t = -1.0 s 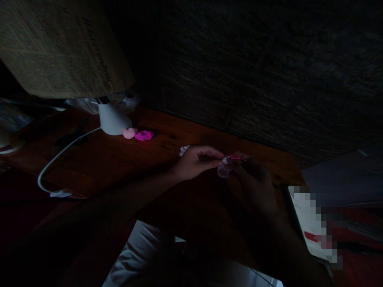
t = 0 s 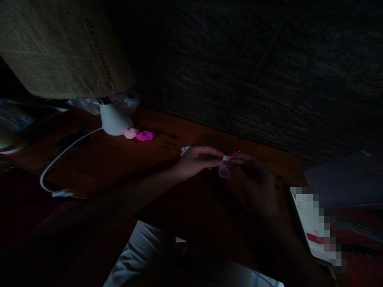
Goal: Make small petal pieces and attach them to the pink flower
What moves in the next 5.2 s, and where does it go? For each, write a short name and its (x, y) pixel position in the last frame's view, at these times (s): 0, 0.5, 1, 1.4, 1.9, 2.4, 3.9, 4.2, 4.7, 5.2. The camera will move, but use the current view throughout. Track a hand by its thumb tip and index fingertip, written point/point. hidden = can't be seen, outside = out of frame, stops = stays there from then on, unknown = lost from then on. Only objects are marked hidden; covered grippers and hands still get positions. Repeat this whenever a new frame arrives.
right hand: (228, 163)/(231, 158) (226, 163)/(224, 162) (229, 163)/(226, 161) (230, 162)/(228, 162) (229, 165)/(225, 162) (228, 164)/(227, 161) (235, 160)/(230, 162) (236, 159)/(231, 162) (230, 162)/(228, 159) (232, 160)/(232, 158)

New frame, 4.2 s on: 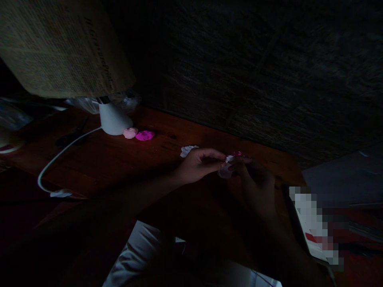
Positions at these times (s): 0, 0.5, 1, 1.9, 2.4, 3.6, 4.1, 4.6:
left hand: (227, 166)/(226, 161) (228, 165)/(227, 162) (227, 165)/(225, 162) (227, 163)/(224, 161) (226, 164)/(225, 161) (227, 163)/(226, 149) stops
right hand: (236, 159)/(231, 162) (230, 163)/(228, 159) (232, 161)/(232, 158) (229, 163)/(229, 159) stops

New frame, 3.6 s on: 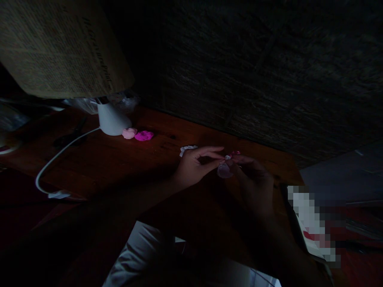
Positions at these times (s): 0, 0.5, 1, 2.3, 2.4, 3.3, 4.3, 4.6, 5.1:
left hand: (226, 162)/(225, 149) (225, 164)/(226, 150) (225, 163)/(224, 152) (225, 166)/(227, 159) (225, 167)/(226, 159) (229, 169)/(224, 163) (226, 167)/(224, 160) (228, 170)/(224, 163) (230, 169)/(227, 161)
right hand: (229, 161)/(231, 159) (226, 163)/(226, 159) (227, 164)/(225, 160) (227, 167)/(226, 163) (226, 167)/(225, 163) (225, 166)/(223, 166) (227, 167)/(226, 163) (226, 171)/(225, 165) (227, 170)/(226, 166)

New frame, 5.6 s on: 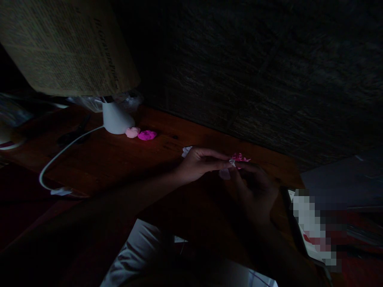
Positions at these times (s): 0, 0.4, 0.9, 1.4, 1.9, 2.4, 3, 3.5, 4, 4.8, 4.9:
small white clay petal: (232, 163) (231, 163) (231, 162) (231, 164) (229, 159) (230, 160) (228, 161) (227, 161) (199, 183) (202, 184) (202, 184)
white clay lump: (187, 151) (187, 151) (187, 151) (187, 151) (187, 151) (187, 151) (187, 151) (187, 151) (195, 151) (215, 165) (216, 163)
left hand: (232, 167)/(230, 161) (232, 169)/(230, 163) (232, 169)/(229, 164) (233, 170)/(229, 164) (232, 166)/(228, 160) (229, 166)/(233, 154) (230, 167)/(229, 154) (231, 169)/(229, 154) (198, 159)/(201, 147) (217, 176)/(229, 164) (217, 177)/(228, 163)
right hand: (230, 170)/(232, 167) (230, 170)/(231, 167) (230, 169)/(231, 169) (230, 170)/(231, 169) (229, 169)/(229, 165) (231, 168)/(229, 165) (229, 169)/(228, 165) (228, 170)/(226, 166) (206, 186)/(200, 187) (220, 171)/(216, 166) (220, 171)/(217, 167)

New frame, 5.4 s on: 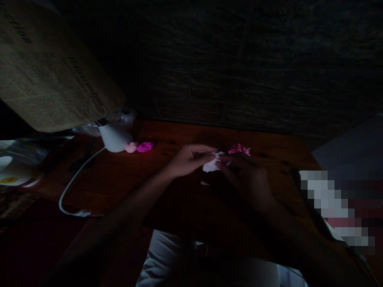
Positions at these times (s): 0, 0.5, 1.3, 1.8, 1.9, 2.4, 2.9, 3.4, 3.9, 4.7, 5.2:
white clay lump: (212, 162) (216, 161) (217, 160) (214, 155) (213, 155) (207, 161) (206, 163) (196, 158) (192, 159) (192, 155) hidden
left hand: (217, 158)/(219, 152) (218, 157)/(219, 150) (222, 166)/(221, 150) (214, 153)/(216, 144) (215, 154)/(217, 145) (219, 163)/(217, 153) (217, 165)/(218, 158) (203, 155)/(207, 148) (202, 154)/(203, 153) (199, 182)/(202, 183) (212, 163)/(214, 163)
right hand: (221, 163)/(217, 160) (232, 159)/(229, 157) (227, 161)/(224, 162) (229, 157)/(228, 158) (228, 156)/(228, 158) (222, 164)/(218, 159) (222, 166)/(218, 164) (223, 160)/(220, 158) (210, 177)/(209, 177) (211, 175)/(208, 173) (216, 166)/(213, 163)

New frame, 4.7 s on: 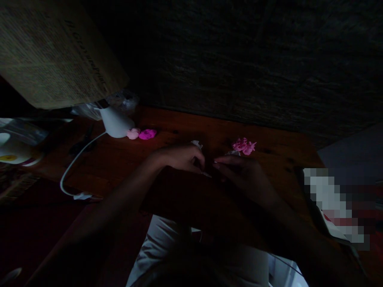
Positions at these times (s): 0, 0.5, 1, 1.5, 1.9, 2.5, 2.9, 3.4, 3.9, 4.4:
tiny white clay bit: hidden (220, 154) (226, 155) (227, 154) (229, 158) (225, 155) (223, 155) (225, 155) (226, 150) (225, 151)
left hand: (201, 173)/(205, 174) (218, 154)/(219, 154) (224, 157)/(225, 156) (226, 162)/(222, 154) (229, 162)/(226, 154) (224, 160)/(228, 158) (223, 161)/(230, 158) (225, 162)/(233, 157) (225, 154)/(229, 149) (224, 156)/(230, 152)
right hand: (215, 166)/(212, 164) (222, 157)/(218, 155) (226, 154)/(224, 154) (229, 153)/(226, 158) (228, 151)/(228, 168) (223, 158)/(220, 163) (224, 158)/(224, 162) (224, 156)/(222, 162) (226, 154)/(223, 154) (226, 154)/(226, 158)

